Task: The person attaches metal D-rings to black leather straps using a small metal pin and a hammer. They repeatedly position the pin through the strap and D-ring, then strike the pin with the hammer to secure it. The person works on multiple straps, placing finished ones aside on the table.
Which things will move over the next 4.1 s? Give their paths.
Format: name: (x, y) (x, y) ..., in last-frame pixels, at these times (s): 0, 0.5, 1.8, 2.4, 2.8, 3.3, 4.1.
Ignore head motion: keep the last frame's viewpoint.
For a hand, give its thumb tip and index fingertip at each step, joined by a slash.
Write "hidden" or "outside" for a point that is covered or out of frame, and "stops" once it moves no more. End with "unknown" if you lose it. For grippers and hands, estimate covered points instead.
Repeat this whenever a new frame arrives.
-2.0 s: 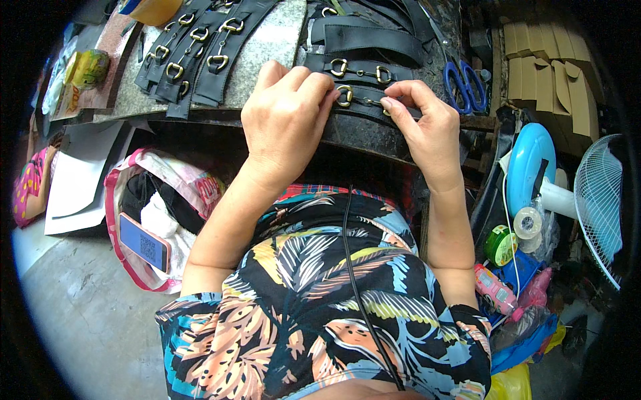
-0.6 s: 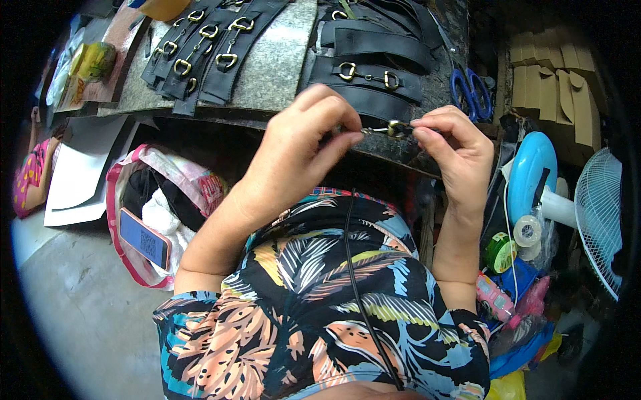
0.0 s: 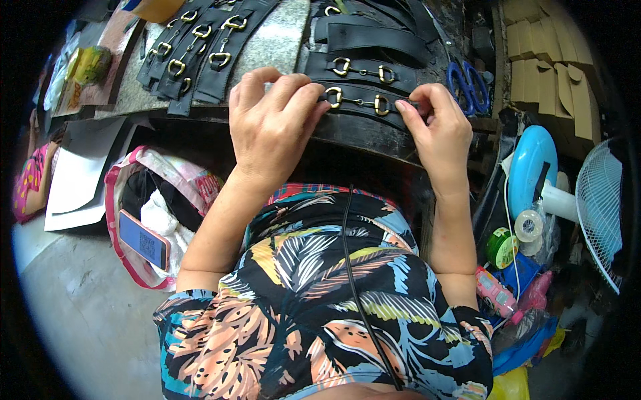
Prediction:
gold horsebit double D-ring buckle: (358, 101) (342, 96) (362, 100) (355, 95) (364, 91) hidden hidden
narrow black leather strip: (322, 97) (319, 101) (325, 87) (312, 84) (316, 78) (312, 83) (329, 89)
left hand: (319, 103)/(319, 89) (306, 108)/(303, 93) (313, 85)/(307, 61) (297, 79)/(296, 56) (300, 75)/(299, 53) (305, 81)/(302, 50) (303, 90)/(303, 57)
right hand: (399, 103)/(413, 101) (351, 119)/(340, 99) (385, 87)/(386, 78) (403, 111)/(408, 99) (412, 112)/(418, 99) (326, 94)/(327, 81) (345, 83)/(351, 79)

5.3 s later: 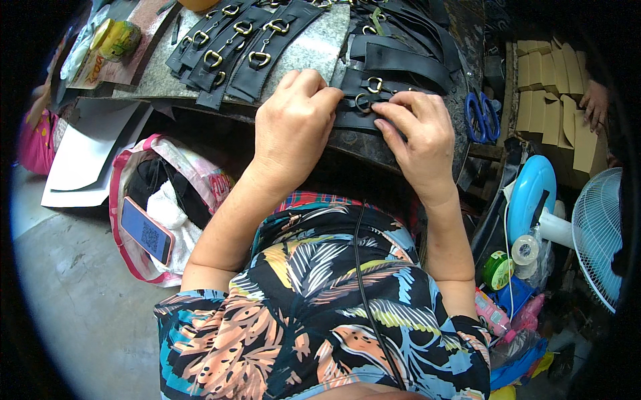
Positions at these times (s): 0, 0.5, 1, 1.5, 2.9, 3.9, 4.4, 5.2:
gold horsebit double D-ring buckle: (371, 104) (381, 105) (374, 104) (375, 107) hidden (381, 124) (383, 119) (386, 113)
narrow black leather strip: (349, 101) (338, 111) (353, 125) (387, 109) (377, 116) (384, 115) (384, 119) (368, 110)
left hand: (330, 107)/(336, 95) (318, 115)/(319, 109) (339, 117)/(351, 113) (362, 121)/(356, 104) (365, 122)/(375, 94) (369, 119)/(373, 108) (372, 117)/(377, 107) (359, 115)/(361, 92)
right hand: (383, 121)/(383, 109) (393, 118)/(392, 111) (368, 127)/(369, 117) (397, 118)/(398, 110) (390, 122)/(387, 114) (390, 126)/(393, 121) (389, 129)/(394, 126) (419, 129)/(429, 118)

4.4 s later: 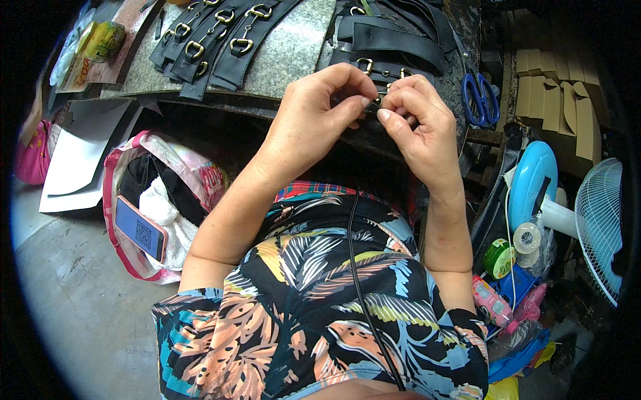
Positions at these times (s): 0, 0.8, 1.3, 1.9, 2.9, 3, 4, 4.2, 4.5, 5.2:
narrow black leather strip: (377, 102) (358, 93) (354, 92) (339, 97) (342, 101) (342, 101) (350, 99) (353, 97) (350, 96) (346, 103)
narrow black leather strip: hidden (412, 96) (408, 96) (415, 117) (423, 116) stops
left hand: (363, 100)/(368, 90) (349, 99)/(351, 75) (339, 99)/(348, 81) (319, 103)/(328, 92) (319, 120)/(330, 105) (314, 118)/(325, 103) (336, 102)/(332, 96) (338, 101)/(334, 97) (334, 94)/(328, 94) (313, 91)/(314, 79)
right hand: (382, 112)/(387, 109) (414, 112)/(425, 101) (411, 104)/(414, 91) (426, 126)/(430, 114) (433, 120)/(438, 105) (434, 118)/(438, 102) (361, 104)/(363, 92) (359, 103)/(361, 90) (362, 101)/(365, 89) (368, 108)/(369, 82)

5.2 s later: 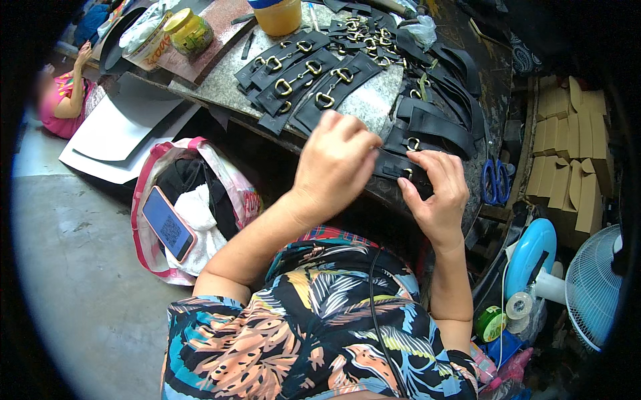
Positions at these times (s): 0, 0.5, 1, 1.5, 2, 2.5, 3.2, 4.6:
gold horsebit double D-ring buckle: (409, 174) (422, 183) (422, 182) (424, 183) (424, 183) (424, 183) (424, 183) hidden
clear plastic jar of yellow glue: (278, 16) (278, 16) (278, 16) (320, 18) (378, 107) (290, 18) stops
blue jar lid: (268, 2) (268, 2) (268, 2) (305, 21) (354, 53) (381, 78) (391, 77) hidden
left hand: (369, 155)/(373, 146) (209, 16)/(150, 27) (282, 6)/outside outside (354, 41)/(355, 34) (416, 113)/(384, 47) (388, 107)/(412, 55) unknown
right hand: (407, 178)/(413, 157) (445, 178)/(451, 162) (438, 177)/(442, 164) (406, 106)/(426, 54) (367, 144)/(404, 59) (413, 153)/(427, 106) (442, 152)/(446, 131) (401, 167)/(412, 132)

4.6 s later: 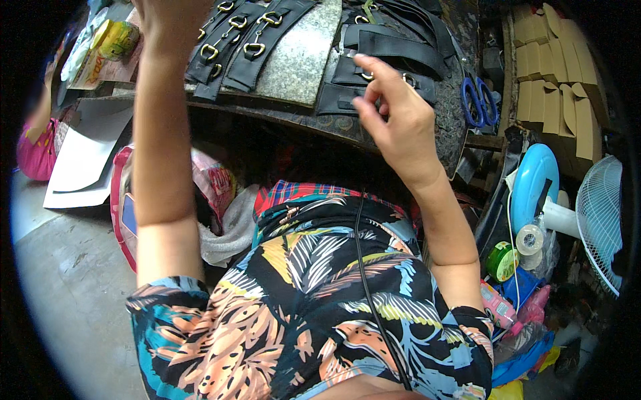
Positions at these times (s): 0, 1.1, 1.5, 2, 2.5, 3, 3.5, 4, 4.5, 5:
narrow black leather strip: (345, 105) (434, 106) (434, 141) (433, 138) (421, 148) (424, 146) (435, 142) (396, 120) (341, 95) (343, 97)
right hand: (362, 100)/(364, 57) (431, 107)/(471, 75) (435, 141)/(465, 107) (428, 154)/(437, 128) (424, 167)/(426, 140) (416, 186)/(418, 161) (440, 137)/(453, 110) (374, 90)/(369, 58) (446, 105)/(452, 75) (433, 122)/(444, 87)

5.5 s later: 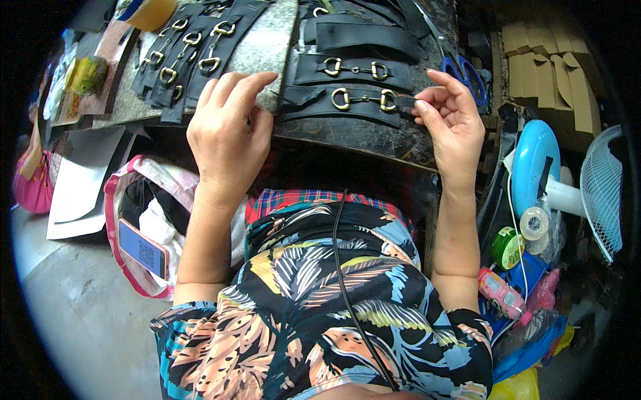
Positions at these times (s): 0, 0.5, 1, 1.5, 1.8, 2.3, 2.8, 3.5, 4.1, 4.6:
gold horsebit double D-ring buckle: (364, 99) hidden hidden hidden (385, 100) (379, 111) (393, 102) (375, 96) (369, 99) (369, 99)
narrow black leather strip: (405, 103) (411, 107) (410, 106) (398, 105) (399, 109) (412, 100) (427, 104) (440, 129) (414, 131) (405, 146)
left hand: (256, 104)/(270, 75) (402, 116)/(398, 103) (400, 113)/(394, 108) (391, 114)/(384, 108) (377, 111)/(372, 108) (361, 111)/(355, 107) (381, 135)/(395, 114) (381, 133)/(396, 115) (393, 157)/(400, 140) (388, 161)/(391, 148)
right hand: (416, 103)/(426, 69) (415, 104)/(426, 71) (408, 106)/(427, 68) (400, 107)/(424, 73) (402, 106)/(421, 85) (418, 102)/(434, 75) (430, 107)/(439, 76) (445, 130)/(444, 88) (431, 150)/(422, 127) (426, 154)/(413, 136)

